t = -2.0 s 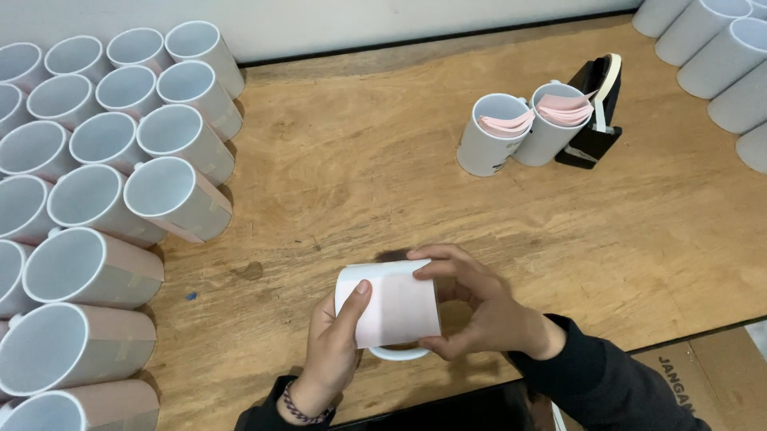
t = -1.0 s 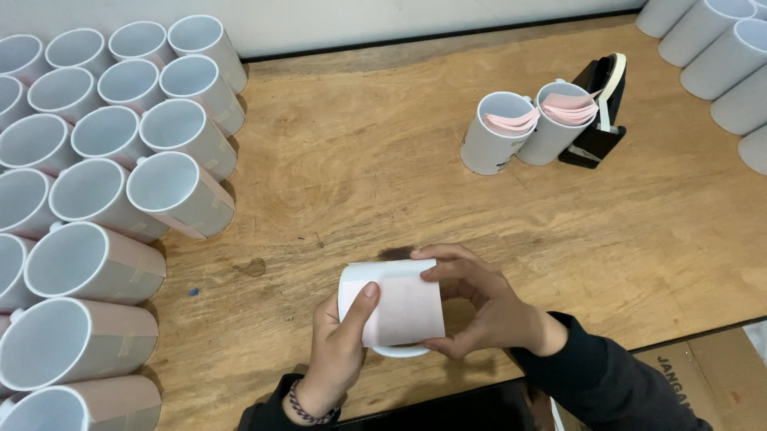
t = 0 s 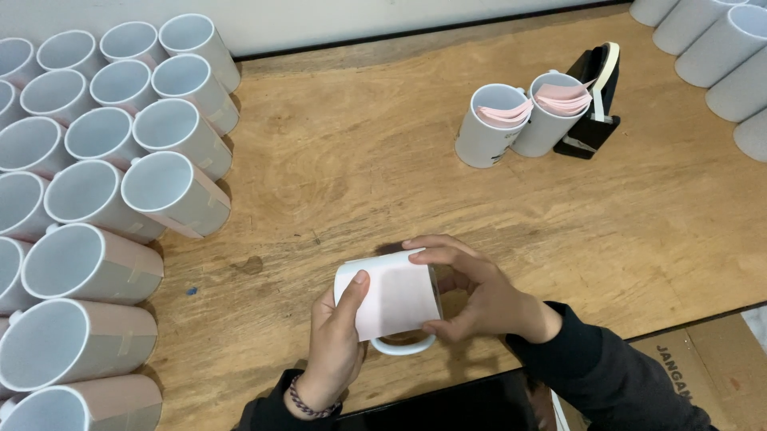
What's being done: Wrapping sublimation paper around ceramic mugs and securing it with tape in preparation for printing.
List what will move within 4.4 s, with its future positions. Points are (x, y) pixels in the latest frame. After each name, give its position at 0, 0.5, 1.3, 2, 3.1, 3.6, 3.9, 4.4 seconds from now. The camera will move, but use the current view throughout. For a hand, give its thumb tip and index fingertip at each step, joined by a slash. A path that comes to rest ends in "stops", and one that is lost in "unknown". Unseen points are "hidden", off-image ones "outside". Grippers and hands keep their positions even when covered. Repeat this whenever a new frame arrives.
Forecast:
white ceramic mug: (387, 298) (386, 298) (382, 295) (378, 301) (373, 304) (372, 299) (370, 302) (380, 303)
pink sublimation paper sheet: (391, 300) (391, 300) (389, 308) (400, 326) (396, 331) (391, 327) (384, 330) (397, 329)
small piece of tape: hidden hidden hidden hidden hidden hidden (599, 134) (446, 327)
left hand: (363, 275)/(380, 269) (364, 278)/(381, 269) (362, 293)/(376, 295) (379, 333)/(379, 329) (376, 338)/(374, 341) (367, 333)/(367, 342) (365, 334)/(356, 361) (379, 334)/(363, 356)
right hand: (421, 327)/(412, 263) (421, 330)/(412, 266) (493, 304)/(466, 208) (628, 96)/(615, 105) (603, 111)/(609, 113) (598, 122)/(595, 139) (600, 130)/(602, 140) (452, 323)/(447, 327)

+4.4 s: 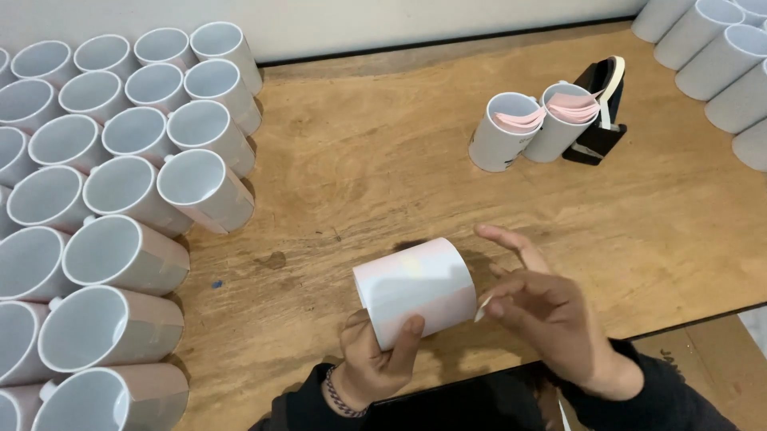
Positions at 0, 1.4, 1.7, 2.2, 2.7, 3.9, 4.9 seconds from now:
white ceramic mug: (415, 292) (416, 293) (419, 298) (429, 294) (458, 269) (462, 280) (421, 270)
pink sublimation paper sheet: (431, 316) (435, 318) (433, 327) (433, 302) (458, 265) (464, 287) (422, 266)
small piece of tape: (482, 311) (433, 310) (430, 311) (429, 267) (456, 236) (461, 253) hidden
left hand: (416, 320)/(398, 342) (413, 320)/(425, 326) (423, 333)/(413, 330) (418, 294)/(429, 285) (436, 298)/(431, 294) (429, 329)/(422, 319) (403, 306)/(395, 295)
right hand: (489, 307)/(482, 312) (448, 307)/(439, 310) (442, 322)/(437, 306) (445, 337)/(449, 273) (478, 296)/(491, 237) (515, 311)/(517, 246) (628, 135)/(620, 126)

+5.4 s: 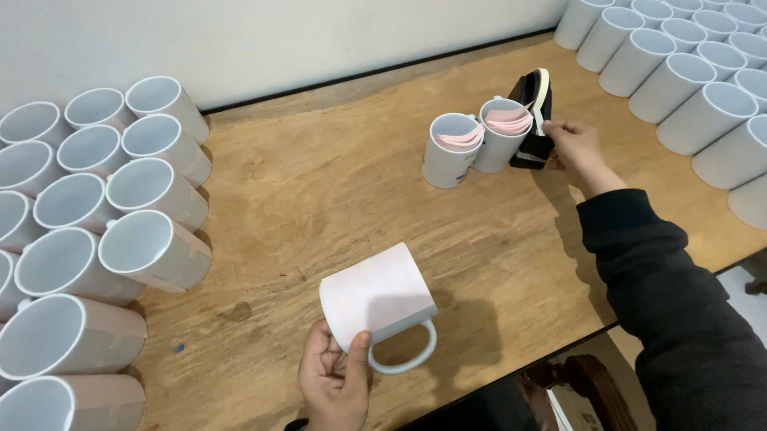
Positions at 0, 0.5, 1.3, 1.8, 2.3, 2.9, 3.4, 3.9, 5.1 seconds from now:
white ceramic mug: (378, 300) (378, 299) (378, 309) (391, 325) (385, 341) (396, 338) outside outside (172, 307)
pink sublimation paper sheet: (378, 295) (376, 292) (375, 308) (399, 336) (398, 358) (396, 342) outside outside (172, 346)
small piece of tape: hidden hidden hidden (383, 300) (379, 324) hidden hidden hidden hidden
small piece of tape: hidden hidden (537, 186) (430, 382) (432, 392) (414, 396) hidden hidden hidden
left hand: (364, 337)/(357, 328) (365, 338)/(360, 324) (367, 363)/(360, 343) (405, 395)/(388, 381) (410, 415)/(388, 400) (394, 400)/(386, 379) outside outside (188, 362)/(127, 350)
right hand: (545, 121)/(544, 132) (553, 126)/(555, 131) (541, 184)/(538, 192) (438, 382)/(435, 385) (439, 378)/(438, 384) (436, 397)/(431, 393) outside/(368, 400) outside (116, 391)/(176, 303)

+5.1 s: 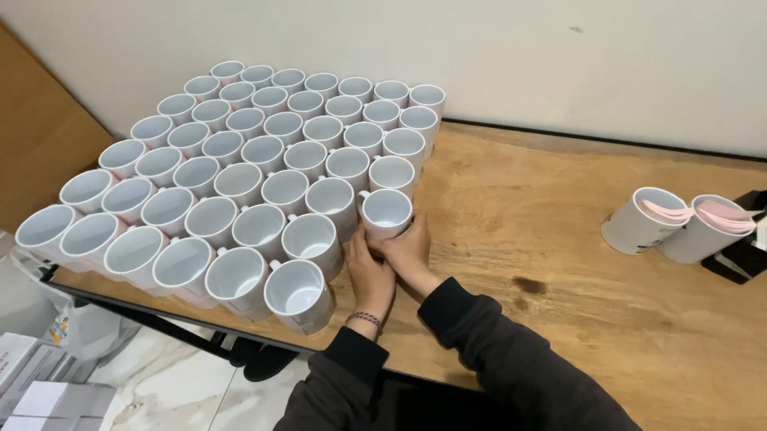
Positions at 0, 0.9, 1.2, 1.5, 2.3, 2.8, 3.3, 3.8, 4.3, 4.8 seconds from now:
white ceramic mug: hidden hidden outside outside outside outside outside (573, 239) (588, 241) (601, 228)
left hand: (385, 256)/(364, 226) (383, 255)/(357, 225) (395, 259)/(377, 239) (581, 323)/(545, 280) outside outside (732, 260)/(730, 268) (502, 236)/(522, 233) (514, 250)/(540, 251) (527, 249)/(554, 254)
right hand: (360, 240)/(404, 214) (372, 240)/(405, 215) (404, 253)/(423, 221) (588, 298)/(598, 273) outside outside (688, 306)/(727, 251) (637, 230)/(648, 201) (654, 193)/(652, 208) (650, 194)/(653, 208)

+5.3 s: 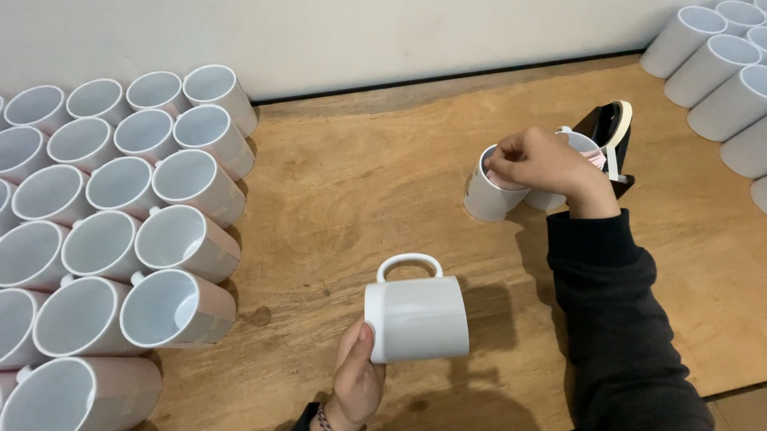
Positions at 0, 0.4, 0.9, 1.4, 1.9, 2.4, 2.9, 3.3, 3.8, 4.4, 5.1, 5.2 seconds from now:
white ceramic mug: (416, 318) (424, 322) (441, 326) (439, 328) (442, 328) (442, 328) (439, 331) (438, 342) (454, 407) (443, 398) (449, 375) (448, 374)
pink sublimation paper sheet: hidden hidden hidden hidden hidden (512, 166) (518, 163) (559, 172) (470, 371) (433, 353) (435, 375) (436, 377)
left hand: (364, 323)/(406, 306) (364, 324)/(404, 305) (363, 327)/(399, 316) (364, 327)/(400, 310) (364, 329)/(404, 306) (365, 327)/(401, 309) (364, 327)/(400, 310) (364, 328)/(402, 310) (447, 369)/(448, 363) (412, 394)/(415, 334) (415, 367)/(421, 382) (417, 370)/(428, 368)
right hand: (494, 161)/(506, 181) (510, 148)/(514, 168) (518, 174)/(516, 167) (519, 168)/(518, 172) (519, 176)/(516, 172) (526, 159)/(520, 162) (529, 153)/(547, 150) (607, 131)/(587, 140) (429, 361)/(407, 341) (457, 384)/(456, 330) (479, 408)/(488, 374) (478, 407)/(483, 380)

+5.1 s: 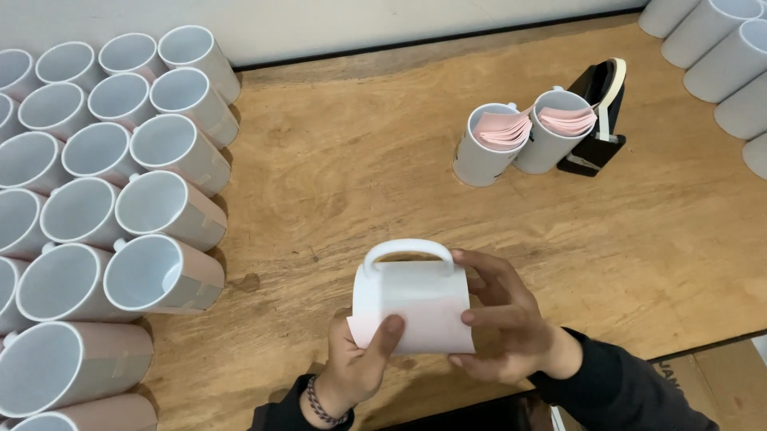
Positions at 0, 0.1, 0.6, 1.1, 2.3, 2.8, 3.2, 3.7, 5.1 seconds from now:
left hand: (395, 320)/(403, 336) (397, 322)/(410, 322) (403, 322)/(425, 289) (402, 319)/(419, 288) (404, 312)/(423, 300) (411, 323)/(423, 320) (397, 315)/(396, 301) (391, 315)/(398, 312) (410, 322)/(427, 313)
right hand: (457, 356)/(464, 321) (456, 355)/(460, 328) (447, 344)/(463, 318) (448, 345)/(463, 307) (445, 342)/(461, 302) (653, 142)/(649, 134) (633, 129)/(620, 136) (615, 120)/(616, 123) (523, 272)/(521, 276)

